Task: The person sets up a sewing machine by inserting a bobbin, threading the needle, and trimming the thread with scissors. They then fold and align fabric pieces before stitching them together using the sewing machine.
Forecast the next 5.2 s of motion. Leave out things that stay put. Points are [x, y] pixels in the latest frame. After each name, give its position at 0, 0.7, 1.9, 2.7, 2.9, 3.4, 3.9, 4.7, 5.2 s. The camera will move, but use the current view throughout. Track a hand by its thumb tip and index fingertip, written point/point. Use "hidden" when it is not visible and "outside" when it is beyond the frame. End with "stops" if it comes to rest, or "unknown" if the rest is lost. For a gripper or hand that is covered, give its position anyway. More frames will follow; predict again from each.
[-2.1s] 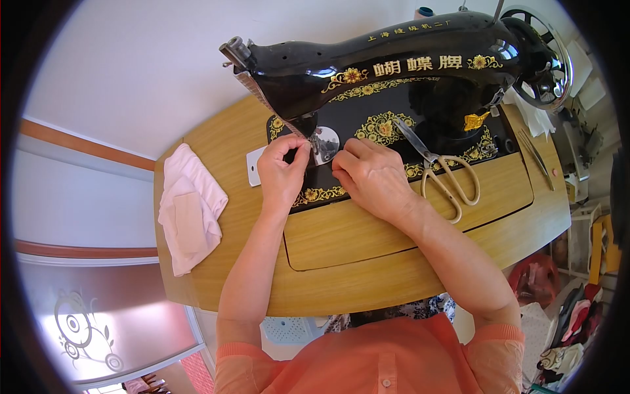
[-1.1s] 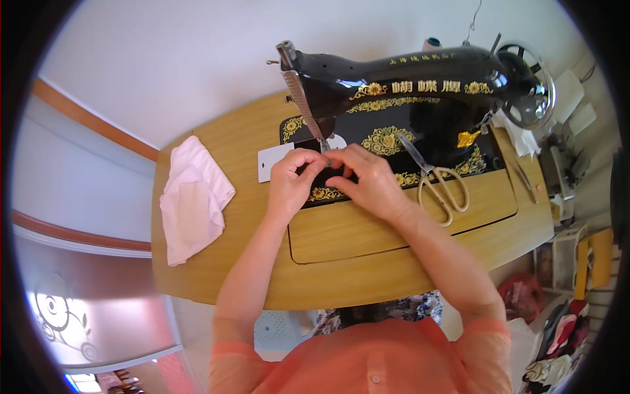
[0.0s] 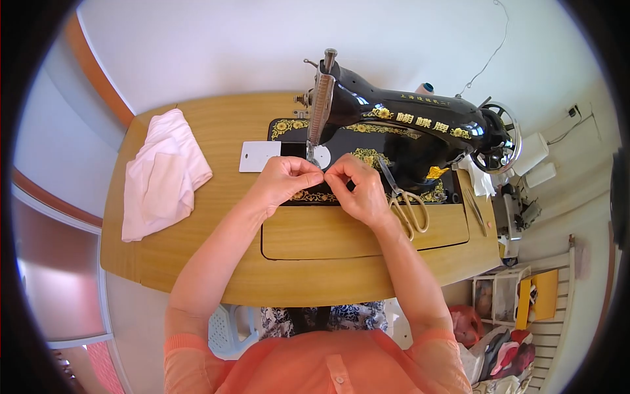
scissors with beige handles: [398, 193] [401, 192] [414, 200] [364, 217] [366, 218] [361, 219] [386, 203] [391, 199] [391, 199]
thin white sewing thread: [324, 174] [330, 178] [339, 179] [338, 185] [336, 187] [336, 190] [337, 185] stops
left hand: [321, 176]/[319, 176] [325, 180]/[324, 180] [330, 177]/[330, 179] [331, 183]/[332, 185] [330, 186]/[331, 188] [331, 188]/[333, 191] [329, 184]/[329, 185] stops
right hand: [330, 177]/[334, 177] [394, 208]/[400, 201] [408, 218]/[411, 218] [361, 220]/[355, 225] [357, 223]/[362, 225] [347, 227]/[371, 235] [367, 216]/[389, 205] [384, 387]/[378, 376] [332, 192]/[337, 175]

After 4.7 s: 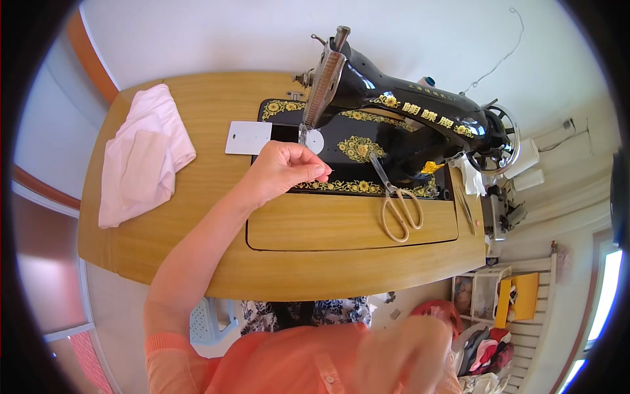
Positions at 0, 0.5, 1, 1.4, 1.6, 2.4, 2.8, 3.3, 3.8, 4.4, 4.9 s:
scissors with beige handles: [391, 190] [391, 190] [391, 190] [391, 190] [391, 190] [391, 190] [393, 193] [402, 192] [352, 210] [338, 207] [341, 206]
right hand: outside/[387, 383] [326, 181]/[333, 163] [343, 175]/[347, 169] [326, 180]/[332, 165] [326, 178]/[331, 166] [328, 179]/[332, 172] [392, 204]/[396, 201] [398, 211]/[404, 208] [364, 209]/[354, 211] [340, 203]/[354, 221] [340, 204]/[358, 224]

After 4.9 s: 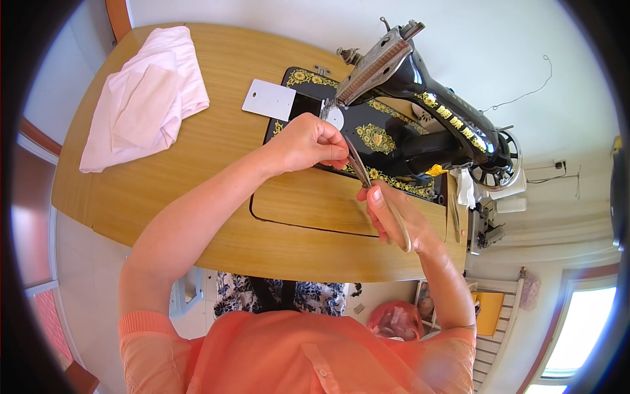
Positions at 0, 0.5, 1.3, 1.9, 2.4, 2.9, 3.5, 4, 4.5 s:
scissors with beige handles: [369, 187] [368, 188] [408, 191] stops
thin white sewing thread: [348, 155] [348, 156] [350, 155] [348, 151] [352, 150] [350, 138] [325, 118] [322, 111] [320, 111]
left hand: [346, 153]/[344, 157] [345, 153]/[345, 157] [345, 152]/[344, 155] [345, 150]/[341, 153] [344, 146]/[344, 147] [343, 137]/[344, 138] [318, 119]/[320, 117] [317, 111]/[317, 109] [314, 112]/[313, 109]
right hand: [367, 184]/[370, 209] [372, 187]/[364, 206] [409, 211]/[418, 191] [345, 160]/[353, 145] [373, 155]/[376, 155] [372, 156]/[373, 158] [351, 165]/[356, 164] [315, 187]/[323, 185] [318, 188]/[325, 185]

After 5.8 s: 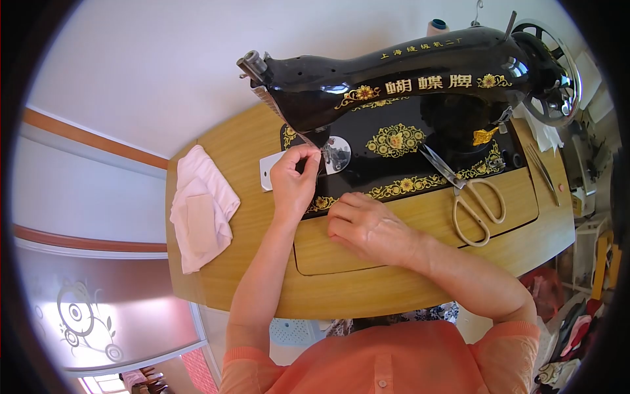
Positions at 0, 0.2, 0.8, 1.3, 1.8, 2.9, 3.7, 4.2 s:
thin white sewing thread: [321, 151] [321, 151] [320, 151] [322, 151] [322, 152] [338, 174] [342, 173] [324, 161]
left hand: [316, 155]/[315, 153] [315, 154]/[315, 153] [315, 155]/[314, 154] [315, 156]/[314, 155] [317, 153]/[315, 153] [334, 175]/[334, 173] [338, 178]/[337, 174] [321, 164]/[320, 161]

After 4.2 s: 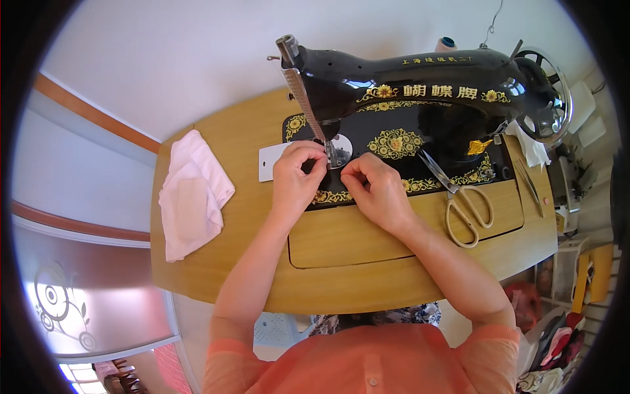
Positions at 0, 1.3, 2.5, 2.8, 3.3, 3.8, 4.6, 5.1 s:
right hand: [348, 178]/[350, 174] [345, 183]/[349, 180] [344, 183]/[348, 181] [344, 183]/[348, 181] [347, 181]/[349, 177] [348, 175]/[352, 169] [336, 148]/[341, 145] [344, 156]/[347, 154]

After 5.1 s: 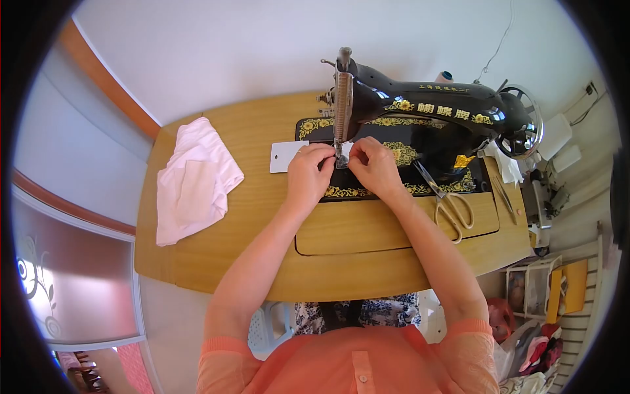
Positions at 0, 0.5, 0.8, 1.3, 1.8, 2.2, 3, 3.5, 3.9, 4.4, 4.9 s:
scissors with beige handles: [441, 194] [441, 194] [441, 194] [441, 199] [504, 230] hidden hidden hidden [502, 227] stops
thin white sewing thread: [345, 162] [346, 167] [341, 160] [329, 157] [333, 164] [335, 165] [337, 164] [338, 165] [341, 167] [349, 167] [350, 168]
left hand: [331, 157]/[332, 152] [340, 168]/[342, 166] [334, 162]/[333, 163] [312, 159]/[312, 156] [323, 169]/[322, 166] [325, 170]/[323, 167] [330, 167]/[328, 164] [332, 167]/[330, 166] [337, 170]/[335, 171] [347, 179]/[348, 176] [349, 183]/[349, 177]
right hand: [353, 158]/[355, 157] [350, 174]/[352, 169] [389, 180]/[392, 174] [445, 214]/[450, 211] [504, 241]/[507, 240] [513, 174]/[523, 164] [522, 154]/[521, 147] [529, 151]/[522, 146] [536, 145]/[533, 136] [536, 144]/[532, 136] [353, 160]/[366, 140]

